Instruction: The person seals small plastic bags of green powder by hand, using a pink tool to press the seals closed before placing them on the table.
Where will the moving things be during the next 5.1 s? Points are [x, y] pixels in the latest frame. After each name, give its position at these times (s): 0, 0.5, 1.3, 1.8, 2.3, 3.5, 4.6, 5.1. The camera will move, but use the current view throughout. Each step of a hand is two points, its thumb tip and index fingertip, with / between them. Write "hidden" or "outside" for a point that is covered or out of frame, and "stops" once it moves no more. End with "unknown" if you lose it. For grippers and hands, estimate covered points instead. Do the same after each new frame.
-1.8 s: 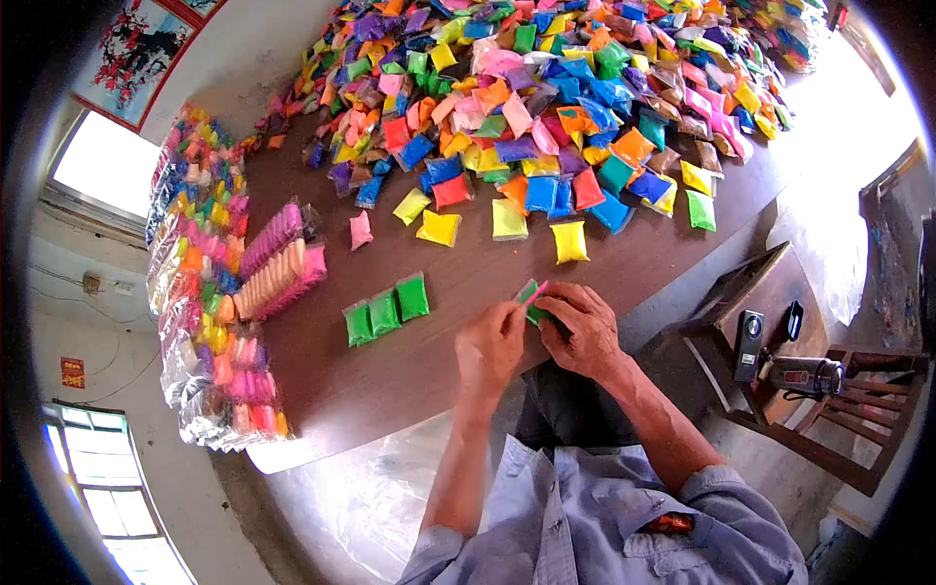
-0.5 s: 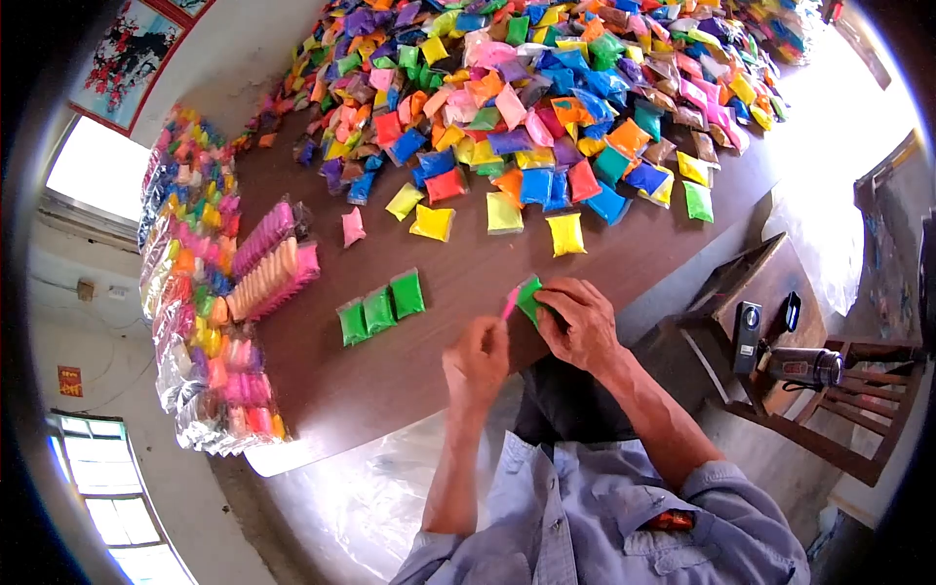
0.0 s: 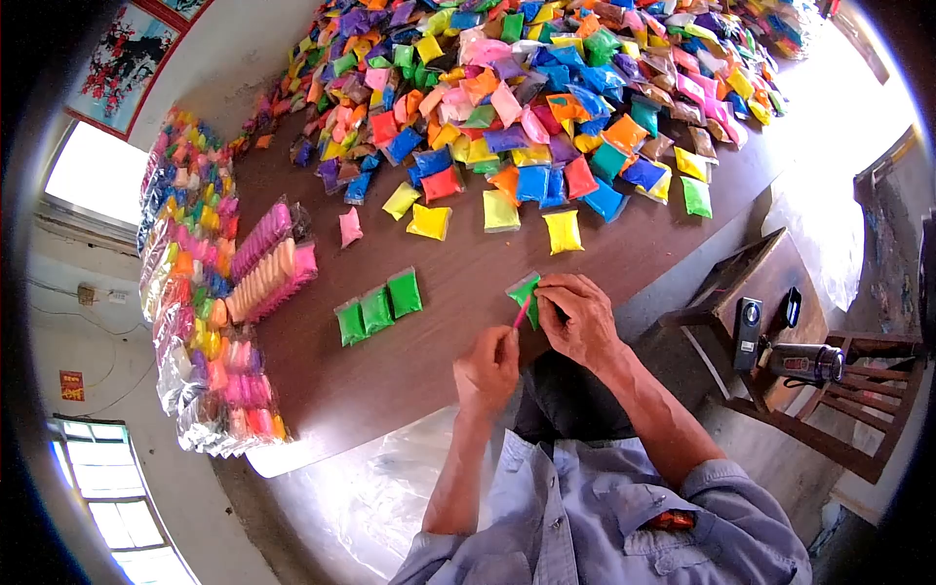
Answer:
pink plastic tool: [521, 314] [521, 322] [497, 304] [525, 315] [540, 305] [499, 298] [518, 312] [515, 315]
left hand: [506, 333]/[503, 334] [511, 339]/[506, 341] [497, 322]/[493, 324] [514, 328]/[508, 324] [519, 318]/[517, 316] [492, 308]/[487, 307] [508, 330]/[504, 331] [505, 332]/[500, 333]
right hand: [546, 301]/[543, 295] [545, 300]/[542, 293] [537, 311]/[540, 293] [549, 338]/[538, 319] [549, 341]/[538, 323] [547, 341]/[538, 324] [537, 333]/[536, 306] [538, 330]/[538, 306]

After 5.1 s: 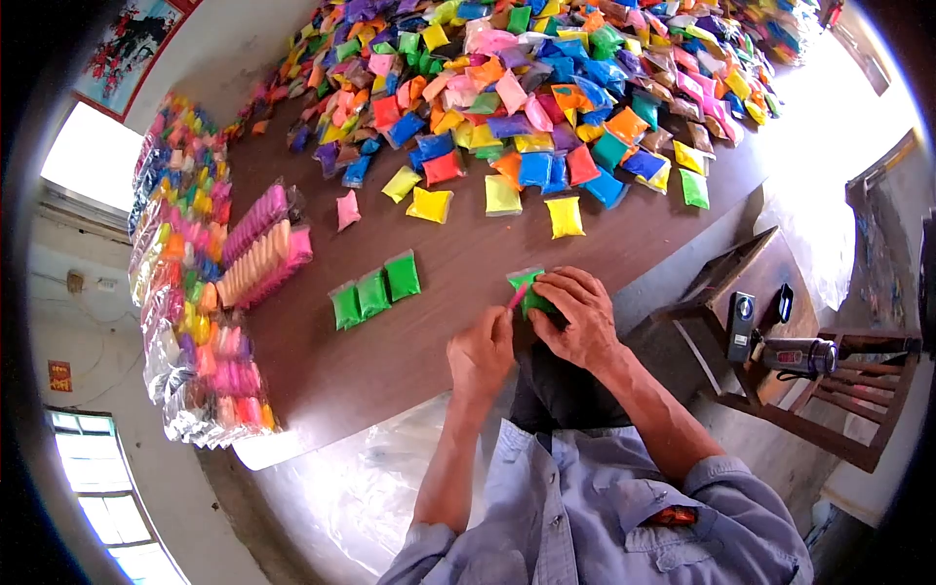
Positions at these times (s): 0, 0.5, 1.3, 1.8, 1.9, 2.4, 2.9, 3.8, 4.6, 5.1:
pink plastic tool: [516, 298] [504, 294] [512, 312] [515, 311] [495, 309] [472, 313] [328, 362] stops
small bag of green powder: [529, 291] [530, 292] [520, 291] [519, 291] [520, 291] [517, 292] [515, 294] [409, 273] [399, 278] [399, 278]
left hand: [506, 315]/[500, 317] [498, 310]/[492, 313] [506, 331]/[500, 335] [507, 331]/[503, 333] [490, 327]/[487, 333] [470, 329]/[467, 334] [340, 375]/[341, 377] [330, 377]/[331, 380] stops
right hand: [540, 313]/[540, 288] [547, 309]/[540, 287] [540, 303]/[535, 286] [535, 304]/[533, 289] [535, 303]/[534, 289] [536, 302]/[534, 287] [514, 325]/[512, 291] [410, 293]/[389, 276] [401, 305]/[383, 269] [429, 301]/[419, 270]

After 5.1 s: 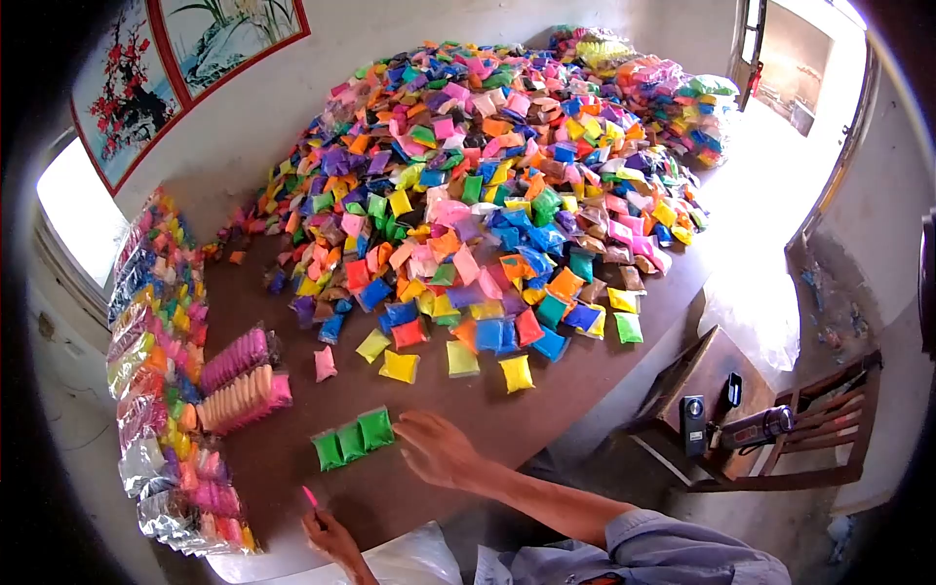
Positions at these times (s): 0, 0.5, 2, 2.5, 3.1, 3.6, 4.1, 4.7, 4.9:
small bag of green powder: hidden hidden [469, 353] [452, 443] [448, 463] [457, 463] [454, 459] [451, 451] [453, 450]
left hand: [316, 511]/[316, 510] [317, 512]/[316, 509] [318, 510]/[317, 510] [397, 492]/[392, 491] [428, 455]/[428, 459] [438, 452]/[444, 459] [445, 454]/[448, 466] [449, 453]/[453, 466] [456, 456]/[457, 467]
right hand: [407, 450]/[397, 424] [419, 450]/[412, 432] [485, 342]/[480, 352] [471, 459]/[459, 439] [443, 451]/[448, 437] [453, 446]/[459, 443] [456, 440]/[465, 444] [460, 444]/[460, 439] [463, 437]/[464, 434]

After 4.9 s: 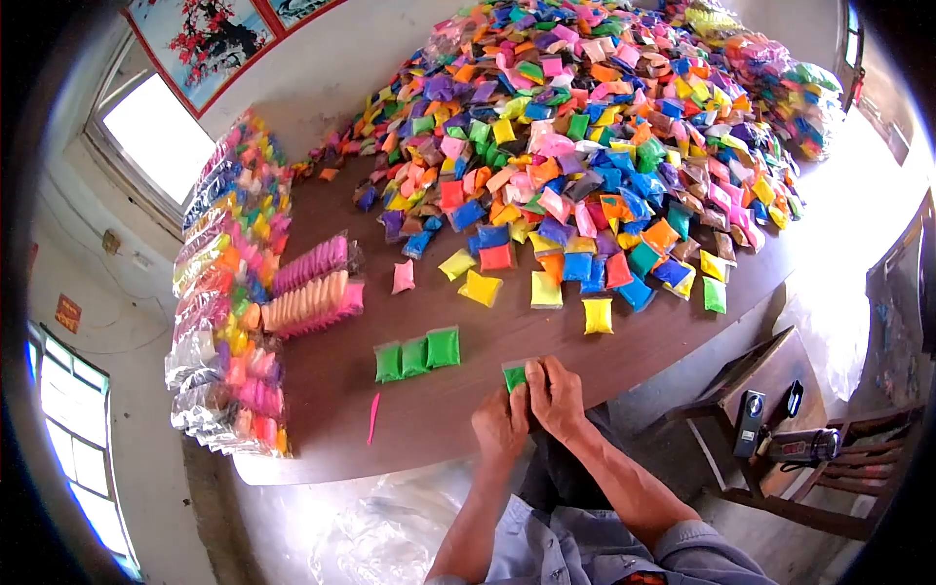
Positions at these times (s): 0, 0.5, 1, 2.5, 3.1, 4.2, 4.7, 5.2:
small bag of green powder: [516, 380] [515, 387] [519, 399] [515, 382] [553, 327] [551, 332] [541, 338] [539, 337]
left hand: [518, 387]/[515, 400] [507, 383]/[510, 400] [505, 385]/[508, 396] [518, 384]/[514, 394] [550, 338]/[544, 339] [536, 326]/[531, 330] [529, 320]/[531, 322] [534, 323]/[535, 321]
right hand: [530, 368]/[532, 366] [524, 375]/[529, 375] [522, 378]/[525, 380] [528, 367]/[532, 374] [569, 317]/[566, 325] [571, 326]/[570, 341] [558, 328]/[557, 329] [558, 326]/[558, 325]

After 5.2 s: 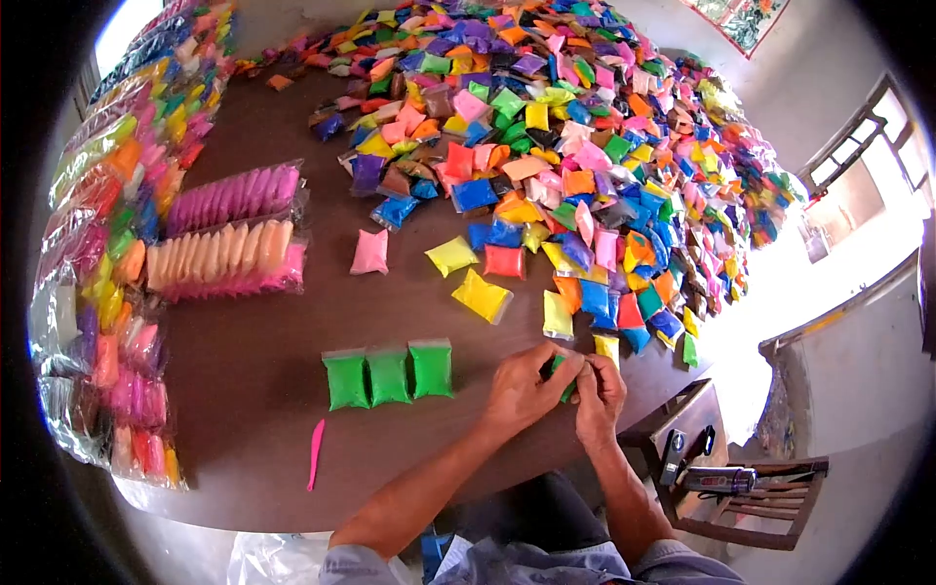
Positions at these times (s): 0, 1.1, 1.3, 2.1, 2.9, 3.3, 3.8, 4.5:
small bag of green powder: [563, 374] [575, 364] [578, 360] [583, 354] [574, 364] [570, 372] stops

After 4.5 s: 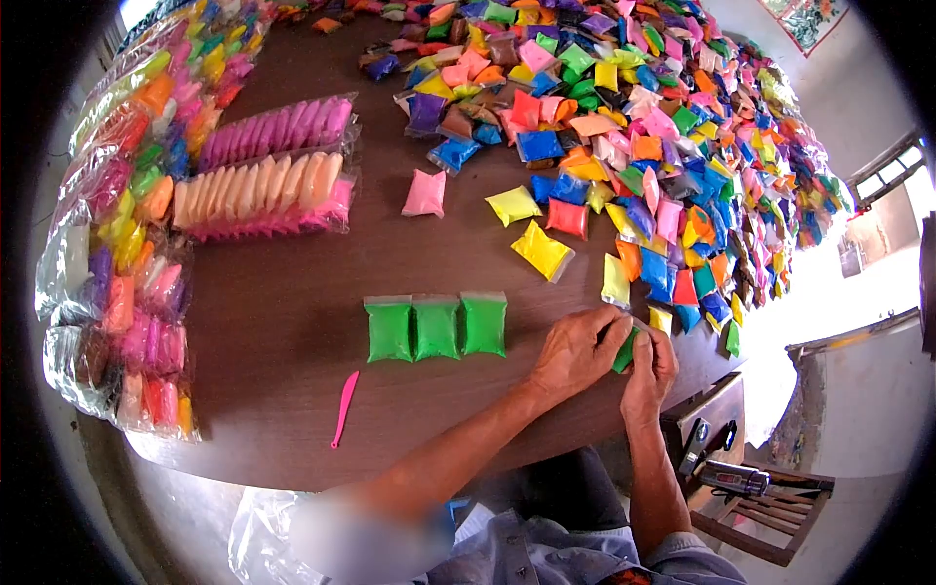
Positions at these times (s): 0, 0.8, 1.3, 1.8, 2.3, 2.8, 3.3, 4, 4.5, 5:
small bag of green powder: [626, 347] [628, 334] [630, 332] [633, 326] [636, 325] [639, 323] [632, 329] [622, 340] [618, 345] [614, 344]
left hand: [627, 326]/[619, 322] [631, 330]/[615, 329] [631, 332]/[614, 328] [630, 340]/[621, 322] [631, 343]/[626, 320] [626, 336]/[620, 324] [627, 333]/[617, 321] [626, 331]/[622, 326] [621, 329]/[617, 328] [603, 337]/[604, 324]
right hand: [640, 335]/[633, 329] [644, 333]/[632, 331] [647, 332]/[635, 329] [645, 334]/[633, 334] [646, 331]/[636, 332] [647, 329]/[637, 329] [640, 334]/[634, 325] [639, 336]/[632, 329] [630, 338]/[632, 331] [618, 362]/[627, 348]

